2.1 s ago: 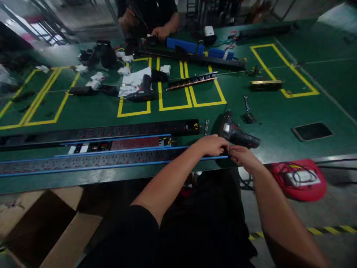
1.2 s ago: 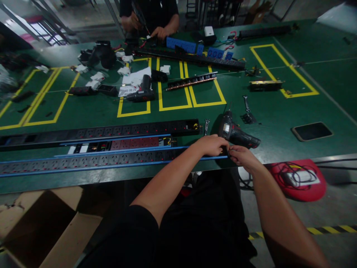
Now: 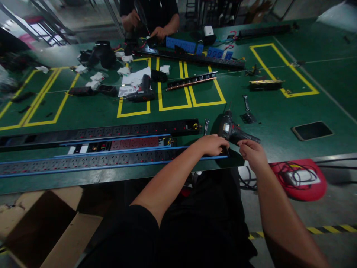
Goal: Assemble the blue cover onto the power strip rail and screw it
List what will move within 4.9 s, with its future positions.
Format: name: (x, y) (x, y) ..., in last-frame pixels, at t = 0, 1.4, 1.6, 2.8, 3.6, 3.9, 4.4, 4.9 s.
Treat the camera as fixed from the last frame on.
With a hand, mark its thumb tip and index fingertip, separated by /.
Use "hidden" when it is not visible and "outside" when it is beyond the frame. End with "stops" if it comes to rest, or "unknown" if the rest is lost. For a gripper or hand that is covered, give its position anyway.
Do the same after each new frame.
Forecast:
right hand: (238, 145)/(238, 144) (244, 130)/(243, 128) (243, 130)/(243, 128) (238, 126)/(239, 123) (240, 126)/(240, 124) (244, 124)/(244, 123) (246, 123)/(245, 123) (244, 127)/(243, 127)

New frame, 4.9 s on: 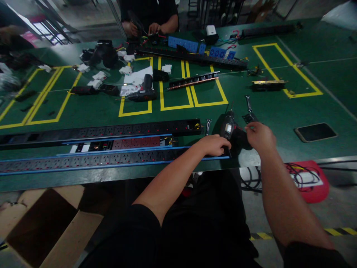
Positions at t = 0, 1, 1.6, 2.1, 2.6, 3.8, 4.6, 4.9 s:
small dark screw: (247, 128) (238, 145) (235, 148) (234, 149) stops
right hand: (246, 128)/(245, 128) (239, 144)/(237, 143) (236, 149)/(233, 148) (235, 149)/(233, 149) (235, 151)/(232, 150) (232, 151)/(232, 151) stops

